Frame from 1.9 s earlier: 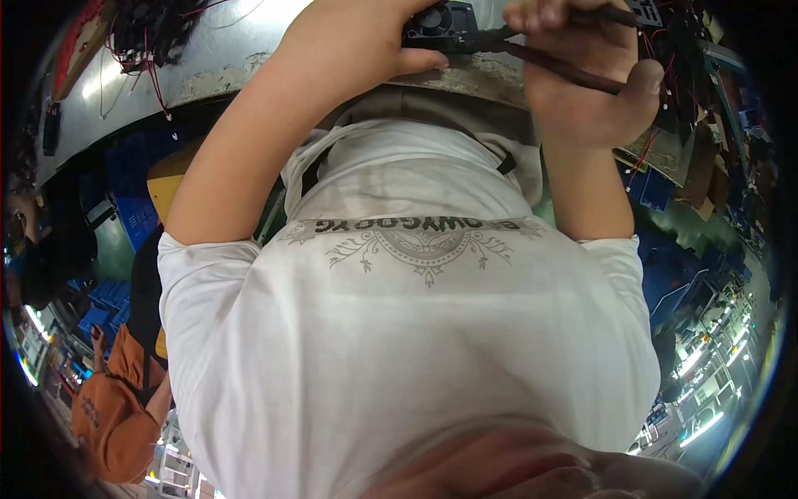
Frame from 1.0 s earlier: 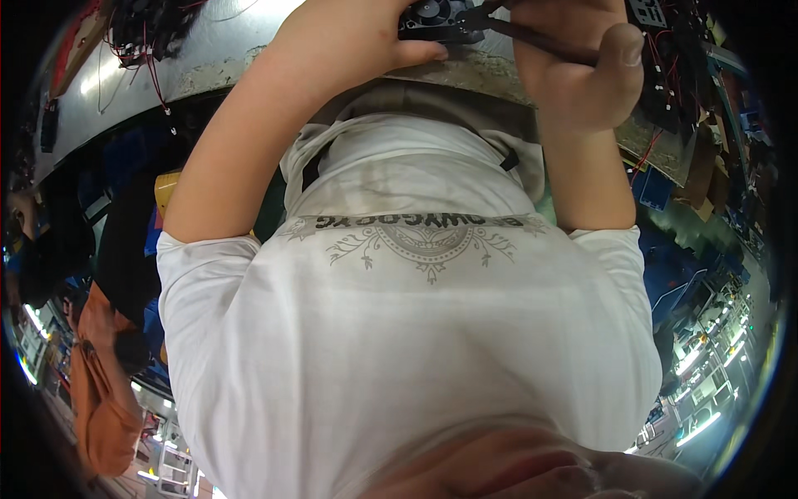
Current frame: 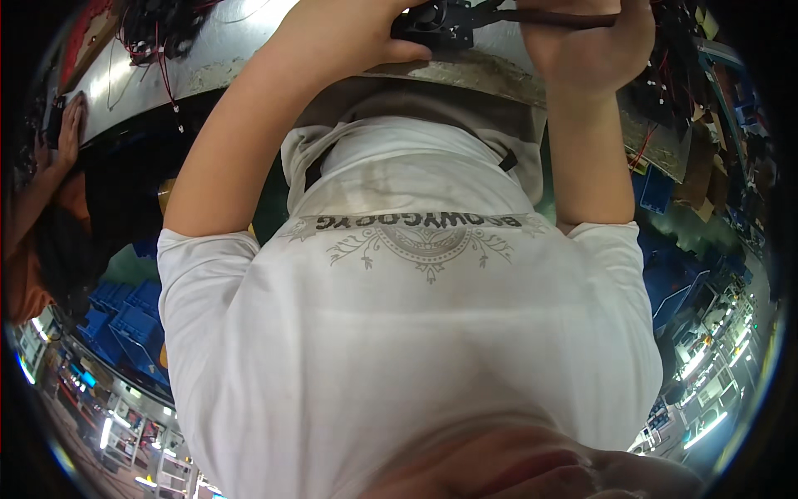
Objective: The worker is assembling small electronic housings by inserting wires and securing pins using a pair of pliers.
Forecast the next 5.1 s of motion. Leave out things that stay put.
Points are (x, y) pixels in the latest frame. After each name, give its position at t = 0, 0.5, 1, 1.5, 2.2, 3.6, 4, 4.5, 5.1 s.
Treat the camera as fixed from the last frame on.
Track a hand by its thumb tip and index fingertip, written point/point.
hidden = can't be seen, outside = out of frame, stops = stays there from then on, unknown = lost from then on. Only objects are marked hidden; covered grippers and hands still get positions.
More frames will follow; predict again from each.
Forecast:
dark-handled pliers: (530, 15) (547, 113) (529, 38) (504, 18) outside stops
black fan housing with wires: (433, 25) (428, 28) (429, 25) (419, 30) outside hidden hidden hidden hidden
black fan housing with wires: hidden hidden hidden hidden hidden (414, 14) (435, 16) (418, 25) (421, 24)
left hand: (417, 55)/(426, 1) (417, 58)/(425, 5) (421, 59)/(423, 5) (408, 66)/(392, 3) (355, 34)/outside (390, 50)/outside (409, 55)/outside (405, 64)/outside unknown
right hand: outside (546, 202)/(508, 93) (636, 90)/outside (607, 6)/outside (651, 107)/(658, 102) (486, 16)/(490, 18) (468, 45)/(471, 20) (451, 54)/(480, 43) (456, 53)/(471, 17)

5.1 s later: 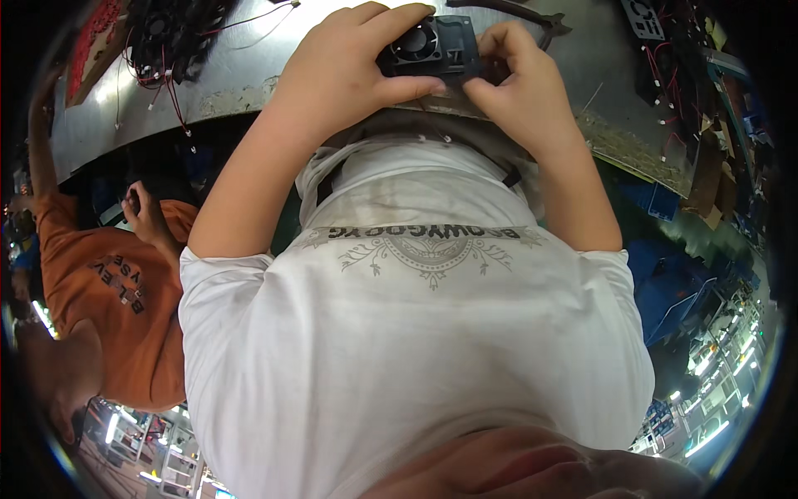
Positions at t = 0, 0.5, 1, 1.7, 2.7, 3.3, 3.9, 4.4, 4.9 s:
dark-handled pliers: (524, 15) (524, 15) (524, 15) (524, 15) (524, 15) (524, 15) (524, 15) (561, 88) (596, 68)
black fan housing with wires: (431, 47) (439, 47) (434, 50) (431, 51) (423, 39) (428, 42) (421, 40) (444, 48) (466, 50)
right hand: (467, 78)/(481, 41) (475, 82)/(490, 48) (471, 83)/(473, 59) (476, 78)/(499, 55) outside (473, 70)/(469, 50) (455, 68)/(450, 35) (540, 102)/(543, 53) (717, 142)/(586, 33)

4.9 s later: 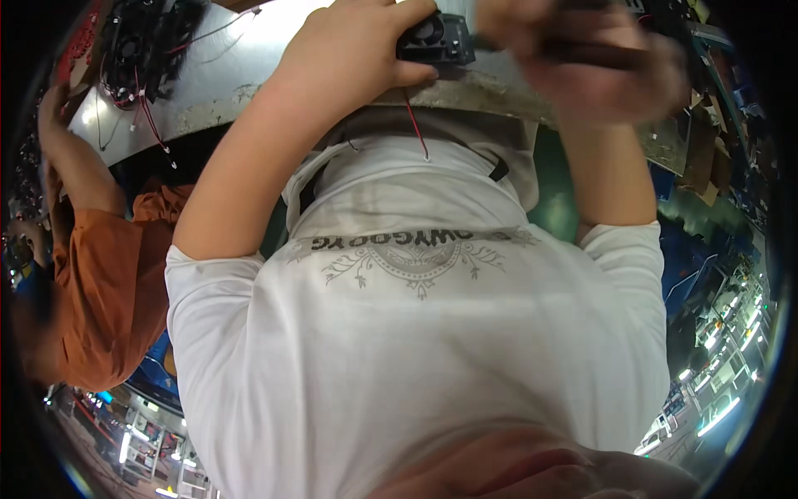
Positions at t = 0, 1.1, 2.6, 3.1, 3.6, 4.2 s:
dark-handled pliers: (567, 42) (535, 45) (463, 31) (515, 69) (505, 67) (522, 55)
black fan housing with wires: (434, 40) (427, 39) (433, 66) (428, 50) (427, 50) (426, 69)
left hand: (422, 76)/(416, 22) (421, 75)/(413, 19) (442, 72)/(455, 20) (416, 78)/(413, 27) (419, 81)/(416, 30) (410, 86)/(427, 34)
right hand: (710, 112)/(549, 3) (696, 105)/outside outside/(388, 53) (642, 168)/outside (627, 190)/outside (690, 69)/outside

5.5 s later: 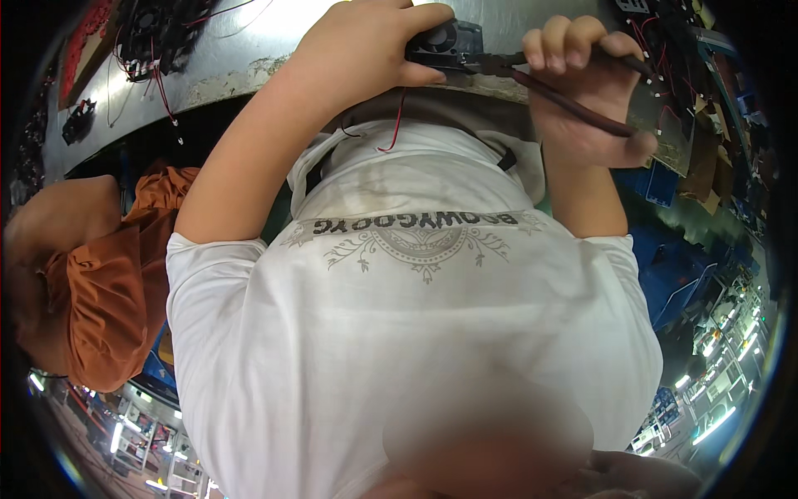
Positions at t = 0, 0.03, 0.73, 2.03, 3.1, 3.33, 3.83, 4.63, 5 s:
dark-handled pliers: (549, 75) (547, 75) (599, 87) outside stops
black fan housing with wires: (443, 45) (444, 46) (388, 28) (177, 4) hidden hidden hidden hidden hidden
black fan housing with wires: hidden hidden hidden (532, 162) (422, 32) (417, 33) (408, 31) stops
left hand: (425, 75)/(438, 19) (425, 75)/(439, 19) (365, 49)/outside (502, 152)/(605, 71) (414, 63)/outside (421, 74)/outside (408, 63)/(398, 2) (406, 68)/outside (410, 60)/outside
right hand: (664, 176)/(618, 53) (664, 174)/(616, 51) (642, 213)/(651, 86) (567, 131)/(535, 103) (458, 62)/(457, 39) (452, 66)/(448, 44) (434, 56)/(430, 34) outside outside

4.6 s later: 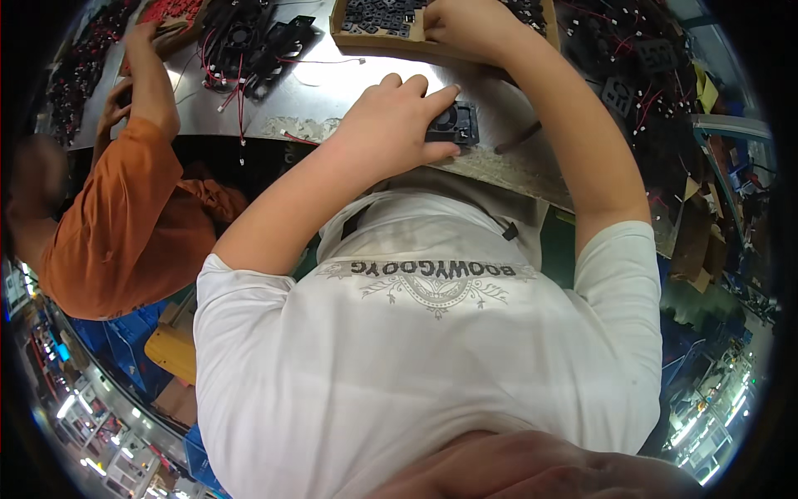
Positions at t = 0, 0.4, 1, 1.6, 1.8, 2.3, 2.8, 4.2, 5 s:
dark-handled pliers: (521, 133) (521, 133) (521, 133) (521, 133) (521, 133) (521, 133) (508, 123) (538, 124) (552, 146)
black fan housing with wires: (449, 124) (453, 120) (454, 118) (459, 123) (455, 119) (453, 121) (437, 103) (473, 122) (482, 127)
left hand: (445, 152)/(450, 92) (449, 146)/(449, 87) (450, 145)/(454, 90) (454, 148)/(454, 94) (454, 146)/(454, 95) (454, 150)/(454, 98) (435, 128)/(433, 70) (469, 151)/(460, 113) (476, 154)/(465, 117)
right hand: (437, 30)/(433, 29) (421, 27)/(426, 24) (521, 75)/(525, 63) (506, 129)/(505, 111) (479, 141)/(477, 122) (477, 142)/(476, 122) (486, 152)/(507, 105) (625, 121)/(524, 87) (663, 182)/(587, 101)

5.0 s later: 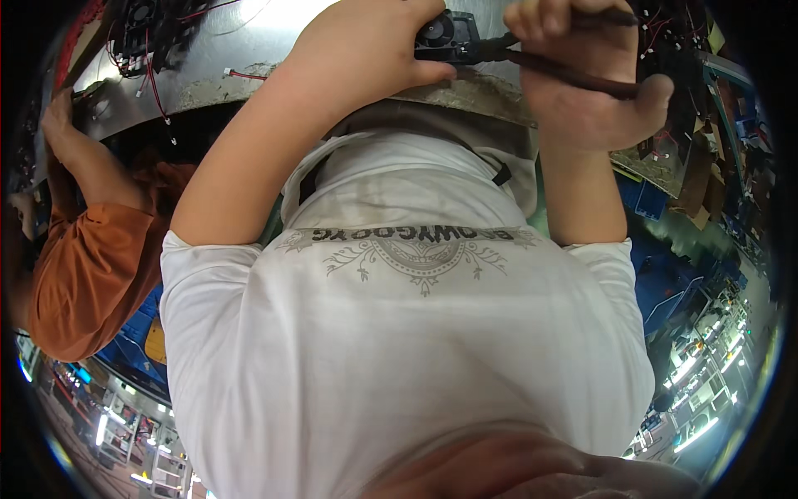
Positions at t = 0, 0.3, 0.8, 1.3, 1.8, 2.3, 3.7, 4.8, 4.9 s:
dark-handled pliers: (542, 51) (506, 19) (518, 53) (513, 50) (510, 30) (533, 34) (515, 20) stops
black fan housing with wires: (444, 37) (442, 53) (440, 41) (432, 43) (424, 46) (433, 39) outside stops
black fan housing with wires: hidden hidden hidden hidden hidden hidden (630, 94) (386, 34) (387, 32)
left hand: (438, 70)/(420, 28) (434, 74)/(441, 41) (436, 74)/(413, 32) unknown
right hand: (698, 119)/outside outside/(459, 8) (668, 136)/outside (653, 128)/outside (616, 81)/(442, 52) (669, 40)/outside (616, 108)/(651, 100) outside outside

